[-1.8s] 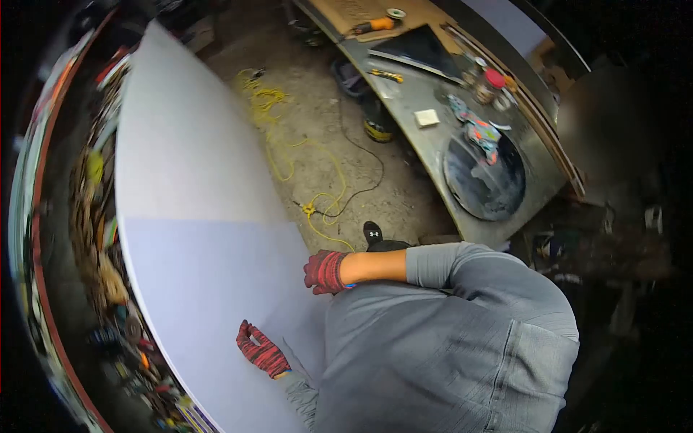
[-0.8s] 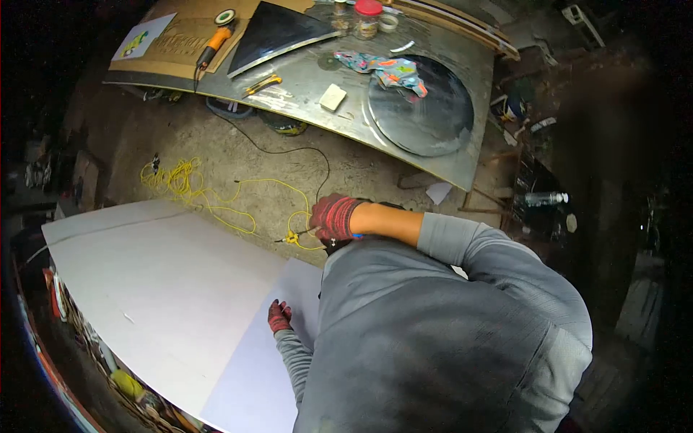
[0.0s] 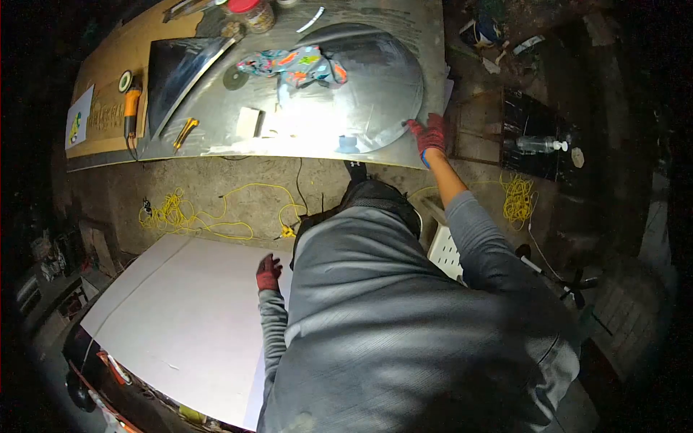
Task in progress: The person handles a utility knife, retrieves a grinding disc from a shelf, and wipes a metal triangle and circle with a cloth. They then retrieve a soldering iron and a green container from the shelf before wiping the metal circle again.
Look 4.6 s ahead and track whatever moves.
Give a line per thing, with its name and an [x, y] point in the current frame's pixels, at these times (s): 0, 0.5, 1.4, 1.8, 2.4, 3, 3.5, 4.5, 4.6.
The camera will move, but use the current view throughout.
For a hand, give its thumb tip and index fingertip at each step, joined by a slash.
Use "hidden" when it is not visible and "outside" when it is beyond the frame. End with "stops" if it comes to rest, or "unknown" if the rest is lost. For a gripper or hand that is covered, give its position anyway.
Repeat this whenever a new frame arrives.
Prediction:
colorful patterned cloth: [295, 66] [295, 66] [295, 66] [295, 66] [295, 66] [295, 66] [295, 66] [324, 70] [312, 71]
left hand: [266, 256]/[271, 254] [334, 145]/[325, 144] [332, 150]/[319, 152] [333, 152]/[322, 150] [328, 145]/[322, 154] [326, 138]/[318, 150] [324, 145]/[315, 154] [297, 123]/[295, 122] [296, 123]/[297, 122]
right hand: [410, 122]/[429, 115] [371, 143]/[397, 133] [394, 125]/[409, 119] [410, 90]/[427, 85] [374, 46]/[397, 34] [393, 45]/[416, 38] [367, 44]/[373, 23] [315, 69]/[321, 51] [300, 69]/[305, 52]

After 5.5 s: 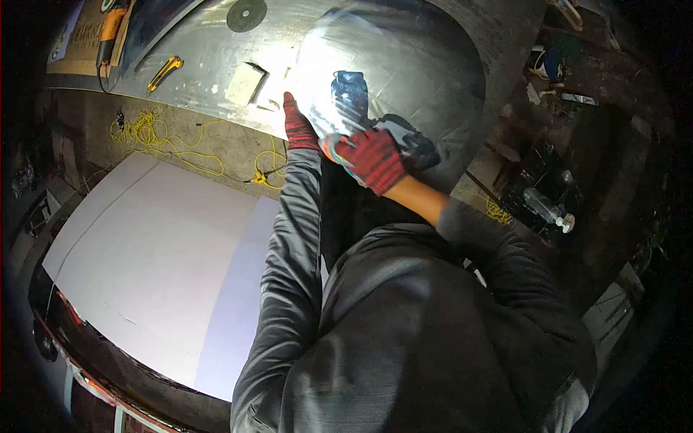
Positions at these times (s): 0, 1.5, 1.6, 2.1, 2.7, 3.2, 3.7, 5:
colorful patterned cloth: [344, 153] [336, 129] [367, 93] [413, 121] [464, 84] [457, 48] [319, 45] [307, 71]
left hand: [283, 94]/[310, 82] [291, 92]/[315, 96] [299, 89]/[315, 95] [306, 95]/[307, 96] [312, 94]/[320, 99] [303, 90]/[317, 94] [300, 91]/[311, 99] [272, 108]/[292, 95]
right hand: [349, 162]/[343, 144] [341, 121]/[337, 112] [365, 93]/[361, 77] [423, 122]/[426, 116] [468, 81]/[482, 69] [463, 40]/[475, 32] [334, 58]/[321, 29] [307, 71]/[303, 51]

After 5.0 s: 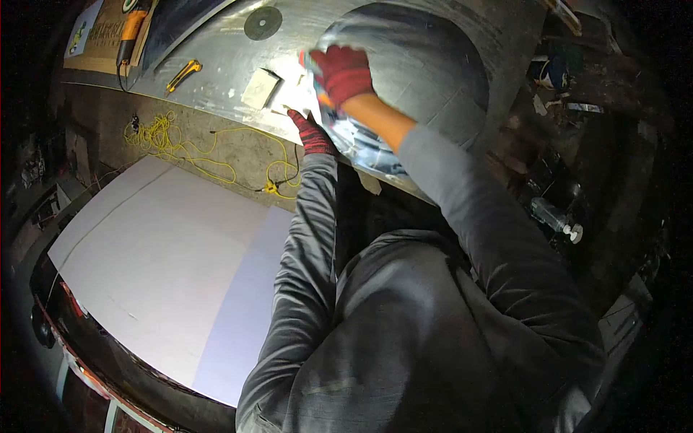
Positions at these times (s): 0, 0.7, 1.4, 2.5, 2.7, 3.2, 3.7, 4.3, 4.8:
shiny round metal sheet: [398, 91] [403, 89] [400, 88] [408, 87] [409, 87] [392, 88] [398, 83] [412, 80] [402, 82]
colorful patterned cloth: [321, 78] [457, 145] [354, 35] [456, 94] [448, 101] [489, 108] [499, 80] [510, 80] [477, 86]
left hand: [286, 114]/[305, 103] [318, 96]/[329, 94] [295, 105]/[312, 101] [322, 90]/[334, 92] [321, 90]/[332, 92] [306, 85]/[312, 88] [343, 104]/[321, 86] [431, 121]/[427, 79] [436, 125]/[415, 75]
right hand: [320, 77]/[317, 58] [461, 143]/[473, 131] [351, 24]/[349, 11] [455, 90]/[466, 79] [449, 99]/[458, 85] [500, 99]/[511, 88] [509, 102]/[520, 94] [500, 100]/[508, 92] [445, 101]/[448, 93]

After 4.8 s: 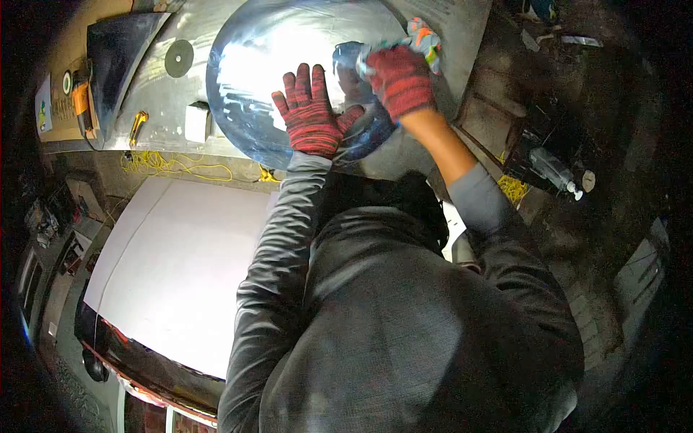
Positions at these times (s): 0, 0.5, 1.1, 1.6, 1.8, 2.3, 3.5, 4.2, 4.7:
colorful patterned cloth: [409, 50] [406, 41] [374, 19] [364, 43] [377, 1] [386, 58] [306, 157] [348, 144] [424, 29]
left hand: [363, 112]/[319, 68] [358, 116]/[317, 71] [350, 126]/[303, 74] [349, 125]/[299, 75] [346, 124]/[299, 77] [345, 133]/[303, 78] [250, 154]/[241, 145] [237, 144]/[252, 131] [234, 134]/[245, 132]
right hand: [373, 80]/[374, 68] [375, 83]/[375, 72] [317, 58]/[317, 49] [329, 95]/[326, 83] [322, 32]/[321, 19] [354, 113]/[355, 97] [296, 176]/[296, 166] [334, 156]/[331, 143] [419, 26]/[428, 14]

